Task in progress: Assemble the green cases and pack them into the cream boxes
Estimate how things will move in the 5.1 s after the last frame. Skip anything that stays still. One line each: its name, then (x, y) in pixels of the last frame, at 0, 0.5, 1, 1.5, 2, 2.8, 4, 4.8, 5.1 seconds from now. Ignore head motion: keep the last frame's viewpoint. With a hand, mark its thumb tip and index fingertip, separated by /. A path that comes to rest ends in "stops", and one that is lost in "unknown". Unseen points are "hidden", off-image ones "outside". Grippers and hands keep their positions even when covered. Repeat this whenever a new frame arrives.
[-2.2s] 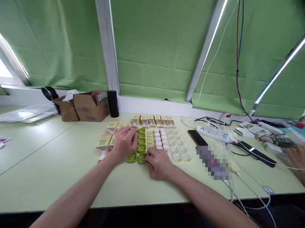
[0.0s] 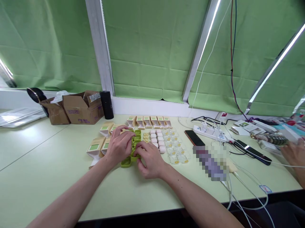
green square case shell: (135, 152) (137, 150) (137, 150) (137, 148) (143, 141) (143, 139) (142, 142) (133, 130) (128, 127)
left hand: (129, 138)/(136, 138) (130, 140)/(137, 138) (128, 138)/(136, 137) (128, 138)/(137, 137) (134, 145)/(143, 137) (141, 145)/(140, 134) (140, 145)/(146, 134) (136, 136)/(132, 125) (130, 131)/(126, 122)
right hand: (139, 162)/(134, 158) (141, 154)/(137, 149) (140, 159)/(136, 152) (142, 149)/(141, 145) (147, 138)/(147, 139) (148, 141)/(147, 134) (145, 141)/(146, 135) (148, 142)/(146, 140) (150, 142)/(146, 140)

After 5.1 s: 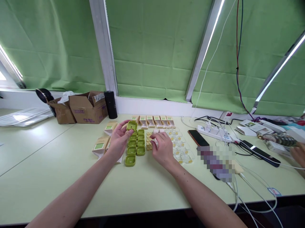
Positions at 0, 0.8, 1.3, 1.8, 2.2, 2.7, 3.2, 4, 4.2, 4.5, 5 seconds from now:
green square case shell: (132, 126) (132, 126) (133, 127) (135, 129) (138, 131) (138, 132) (140, 132) (142, 136) (143, 138) stops
small yellow clip: (149, 149) (147, 148) (148, 145) (146, 141) (147, 135) (150, 127) (152, 129) (146, 136) (144, 138) hidden hidden
left hand: (134, 130)/(130, 121) (132, 131)/(131, 122) (133, 132)/(131, 123) (136, 133)/(134, 123) (140, 135)/(136, 125) (140, 137)/(137, 126) (141, 138)/(138, 128) (145, 143)/(142, 131) (146, 144)/(143, 132) stops
right hand: (153, 142)/(149, 139) (153, 156)/(148, 156) (152, 147)/(147, 148) (152, 143)/(145, 143) (153, 139)/(145, 136) (154, 126)/(153, 129) (154, 129)/(153, 132) (149, 137)/(146, 136) stops

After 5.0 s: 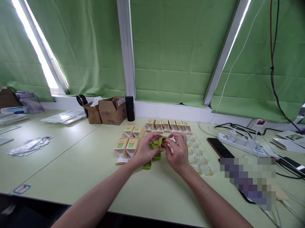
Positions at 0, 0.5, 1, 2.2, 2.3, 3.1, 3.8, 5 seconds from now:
left hand: (164, 150)/(162, 137) (164, 150)/(162, 138) (164, 151)/(163, 138) (157, 140)/(158, 140) (158, 141)/(158, 141) (158, 142)/(158, 143) (158, 140)/(157, 143) (154, 137)/(155, 137)
right hand: (167, 143)/(163, 142) (167, 143)/(163, 143) (165, 143)/(162, 143) (166, 146)/(164, 135) (166, 146)/(164, 136) (166, 147)/(163, 137) (167, 146)/(164, 136) (167, 146)/(166, 135)

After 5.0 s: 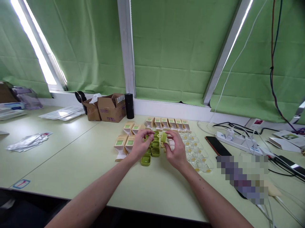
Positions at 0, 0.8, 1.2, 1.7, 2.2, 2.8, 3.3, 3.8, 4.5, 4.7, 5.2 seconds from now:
left hand: (153, 135)/(154, 135) (158, 142)/(161, 133) (158, 142)/(161, 133) (158, 142)/(161, 134) (158, 142)/(161, 134) (158, 142)/(161, 133) (158, 141)/(160, 132) (156, 136)/(156, 134) (154, 138)/(156, 128) (155, 143)/(160, 132) (157, 143)/(161, 134)
right hand: (166, 143)/(165, 133) (165, 144)/(160, 138) (164, 145)/(159, 137) (164, 144)/(157, 138) (164, 144)/(159, 139) (164, 144)/(158, 140) (164, 144)/(160, 134) (165, 144)/(164, 132) (164, 143)/(163, 133) (164, 143)/(163, 133) (167, 141)/(167, 131)

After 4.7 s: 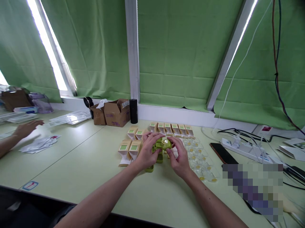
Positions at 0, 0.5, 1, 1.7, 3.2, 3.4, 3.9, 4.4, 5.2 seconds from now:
green square case shell: (166, 144) (163, 145) (159, 137) (156, 126) (161, 137) (162, 137) (163, 140) (164, 141) (166, 144)
white rounded insert: hidden hidden (177, 162) (176, 162) (173, 143) (172, 141) (171, 142) stops
left hand: (159, 148)/(164, 137) (161, 148)/(165, 139) (161, 143)/(157, 131) (153, 127)/(155, 126) (158, 136)/(161, 134) (159, 136)/(161, 133) (162, 139)/(162, 135) (165, 142)/(164, 136) (169, 146)/(163, 143)
right hand: (168, 148)/(167, 139) (171, 147)/(171, 137) (179, 141)/(178, 138) (179, 165)/(177, 158) (170, 144)/(172, 139) (172, 143)/(171, 136) (170, 142)/(170, 139) (168, 142)/(167, 143) (169, 143)/(167, 140)

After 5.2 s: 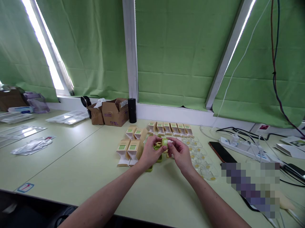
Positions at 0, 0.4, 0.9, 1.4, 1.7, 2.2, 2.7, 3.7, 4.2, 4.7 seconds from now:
left hand: (168, 146)/(162, 142) (168, 149)/(165, 136) (165, 147)/(167, 136) (164, 141)/(164, 134) (167, 144)/(168, 138) (168, 145)/(168, 140) (167, 145)/(166, 140) (170, 147)/(169, 141) (170, 146)/(169, 140) (164, 141)/(165, 136)
right hand: (168, 142)/(166, 139) (170, 140)/(170, 139) (168, 141)/(169, 142) (166, 145)/(167, 136) (167, 148)/(164, 140) stops

